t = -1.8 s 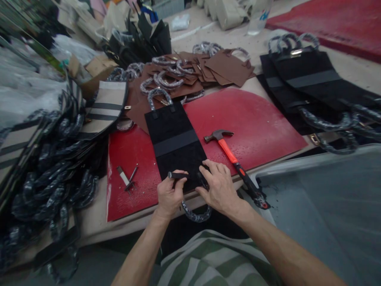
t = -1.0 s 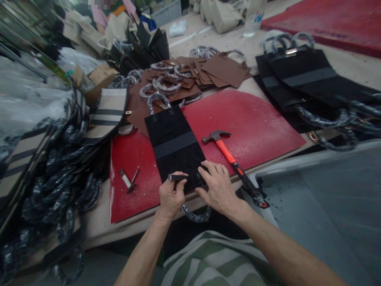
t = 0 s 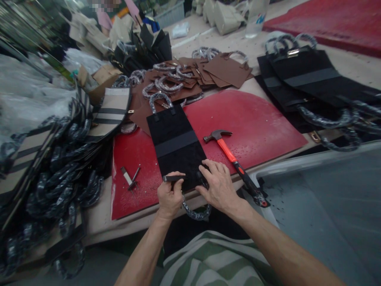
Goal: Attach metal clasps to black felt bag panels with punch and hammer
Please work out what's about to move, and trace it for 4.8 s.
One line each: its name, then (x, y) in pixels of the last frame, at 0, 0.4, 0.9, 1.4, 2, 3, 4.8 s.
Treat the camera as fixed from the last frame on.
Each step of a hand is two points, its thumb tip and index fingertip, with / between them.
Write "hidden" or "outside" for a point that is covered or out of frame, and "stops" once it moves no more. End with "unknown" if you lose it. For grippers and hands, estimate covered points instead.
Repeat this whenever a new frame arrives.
flat steel punch: (173, 178) (169, 183) (170, 178) (177, 177) (178, 174) (186, 173) (195, 172)
left hand: (180, 178)/(182, 175) (176, 184)/(177, 180) (175, 181)/(177, 177) (181, 182)/(184, 179) (182, 178)/(185, 176) (186, 179)/(188, 176) (189, 181)/(190, 177)
right hand: (199, 185)/(198, 167) (200, 189)/(200, 171) (201, 185)/(201, 189) (197, 188)/(199, 193) (195, 183)/(195, 192) (226, 164)/(225, 167) unknown

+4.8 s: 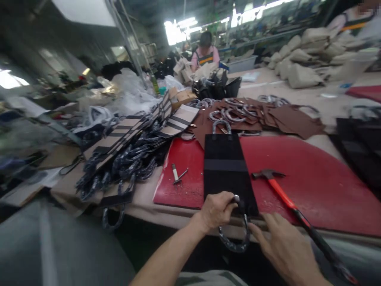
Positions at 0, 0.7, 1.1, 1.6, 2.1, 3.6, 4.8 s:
claw hammer with orange and black handle: (291, 205) (291, 205) (291, 205) (291, 205) (291, 205) (291, 205) (295, 214)
flat steel punch: (237, 200) (182, 175) (193, 173) (191, 178) stops
thin round hole punch: (183, 173) (183, 173) (183, 173) (183, 173) (183, 173) (224, 192) (232, 203)
left hand: (234, 206)/(235, 203) (190, 179)/(189, 176) (194, 178)/(191, 174) (172, 175)/(170, 182) unknown

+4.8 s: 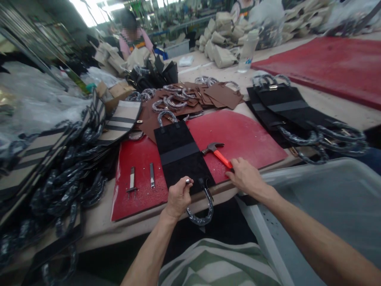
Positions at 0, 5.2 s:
thin round hole punch: (189, 181) (139, 166)
left hand: (188, 183)/(192, 182) outside

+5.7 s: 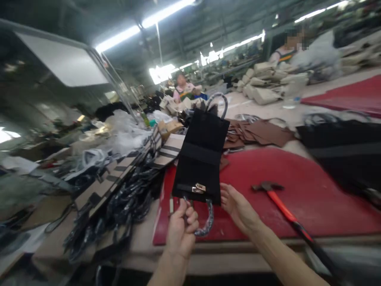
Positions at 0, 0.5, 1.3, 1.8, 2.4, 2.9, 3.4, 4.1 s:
black felt bag panel with handles and clasp: (201, 156) (227, 189) (225, 185) (223, 186) (223, 186) (223, 186) (225, 191) (227, 193)
wide pronged steel punch: (171, 207) (171, 207) (171, 207) (171, 206) (198, 212) (201, 212) (208, 220) (205, 218)
left hand: (181, 201)/(186, 205) (228, 243)/(237, 254) (198, 230)/(199, 241) (175, 212)/(170, 217) (206, 215)/(203, 212) (212, 216)/(210, 214) (218, 224)/(218, 221) (213, 222)/(213, 219)
right hand: (227, 188)/(219, 188) (255, 222)/(252, 211) (237, 237)/(230, 215) (235, 240)/(230, 214) (235, 240)/(229, 214) (237, 235)/(233, 215) (259, 260)/(250, 259) (230, 247)/(226, 243)

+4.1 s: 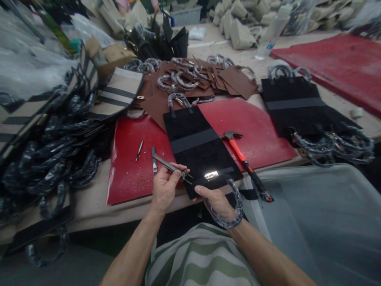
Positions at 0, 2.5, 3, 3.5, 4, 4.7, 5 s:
black felt bag panel with handles and clasp: (195, 141) (190, 135) (190, 135) stops
claw hammer with orange and black handle: (244, 161) (244, 161) (243, 163) (290, 142) (264, 160) (245, 172) (245, 172)
wide pronged steel punch: (171, 167) (179, 163) (183, 162) (183, 160) (184, 162) (182, 167) (165, 162)
left hand: (181, 169)/(180, 166) (184, 169)/(186, 164) (186, 170)/(188, 164) (186, 169)/(188, 164) (186, 170)/(189, 166) (186, 172)/(188, 167) (175, 164)/(176, 162)
right hand: (195, 186)/(191, 183) (198, 189)/(193, 192) (243, 169)/(247, 166) (266, 144)/(260, 157) unknown

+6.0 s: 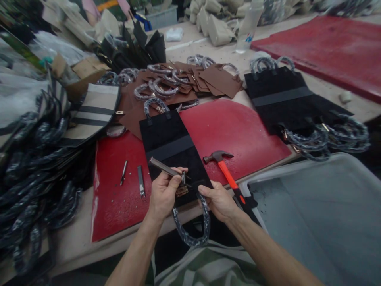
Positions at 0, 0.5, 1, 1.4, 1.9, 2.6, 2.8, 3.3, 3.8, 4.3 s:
claw hammer with orange and black handle: (235, 187) (235, 187) (235, 187) (235, 187) (235, 187) (235, 187) (235, 187) (235, 192) (243, 202) (272, 205)
wide pronged steel punch: (168, 169) (170, 168) (169, 169) (173, 170) (175, 171) (183, 171) (181, 170) (193, 178) (195, 175) (198, 176)
left hand: (180, 174)/(182, 172) (182, 172)/(183, 172) (181, 173)/(183, 173) (184, 175)/(186, 173) (187, 176)/(189, 173) (191, 179)/(194, 175) (189, 177)/(193, 173) (196, 184)/(199, 178) (198, 184)/(200, 181) (198, 185)/(201, 181)
right hand: (199, 187)/(199, 190) (198, 185)/(198, 189) (195, 188)/(196, 193) (193, 188)/(196, 192) (197, 196)/(195, 194) (196, 194)/(197, 195) (195, 193)/(195, 195) (216, 194)/(215, 199) (228, 189)/(230, 189) (257, 200)/(275, 214)

